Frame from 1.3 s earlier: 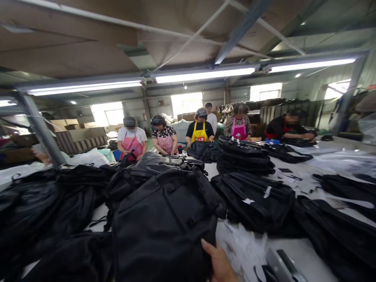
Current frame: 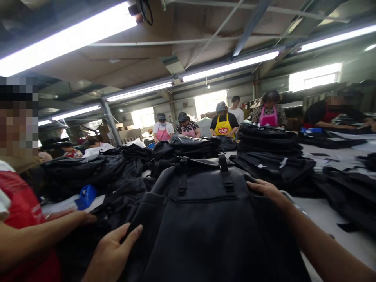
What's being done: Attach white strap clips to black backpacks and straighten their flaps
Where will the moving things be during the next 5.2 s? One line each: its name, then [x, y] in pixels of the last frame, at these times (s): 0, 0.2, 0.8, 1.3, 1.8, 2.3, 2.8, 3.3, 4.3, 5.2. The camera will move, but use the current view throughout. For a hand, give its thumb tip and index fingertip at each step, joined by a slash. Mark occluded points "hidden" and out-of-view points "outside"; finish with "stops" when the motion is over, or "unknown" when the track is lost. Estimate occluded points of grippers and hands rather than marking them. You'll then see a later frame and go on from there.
black backpack with buckled flap: [209, 231] [209, 256] [197, 248] [202, 235] [202, 227] [202, 229] [203, 234] [202, 238] [206, 249] [203, 235]
right hand: [246, 183]/[243, 179] [243, 209]/[241, 210] [206, 227]/[204, 221] [202, 227]/[199, 220] [193, 208]/[193, 211] [203, 229]/[201, 242] [205, 235]/[204, 245] [206, 233]/[208, 241] outside [211, 190]/[210, 186]

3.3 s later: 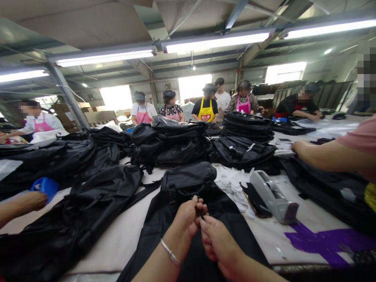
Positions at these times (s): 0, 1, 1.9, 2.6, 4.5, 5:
black backpack with buckled flap: [194, 223] [197, 233] [191, 218] [192, 216] [189, 208] [187, 211]
left hand: [197, 197]/[201, 200] [197, 190]/[199, 193] [170, 179]/[171, 181] [185, 182]/[184, 176] [184, 186]/[186, 177] unknown
right hand: [199, 219]/[200, 226] outside [200, 174]/[198, 170] [197, 186]/[196, 181] [192, 192]/[177, 179] unknown

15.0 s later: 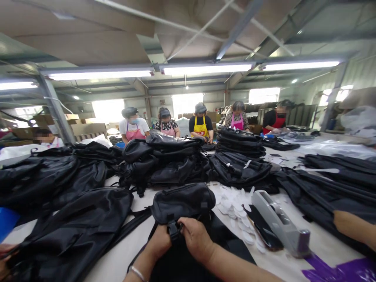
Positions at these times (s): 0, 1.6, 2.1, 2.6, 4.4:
black backpack with buckled flap: [191, 247] [194, 250] [196, 259] [196, 258] [196, 255]
left hand: [183, 228]/[183, 221] [188, 236]/[191, 220] [185, 212]/[185, 209] unknown
right hand: [185, 226]/[178, 224] [188, 227]/[190, 230] [199, 216]/[189, 213] [186, 217]/[189, 218] [188, 212]/[187, 213]

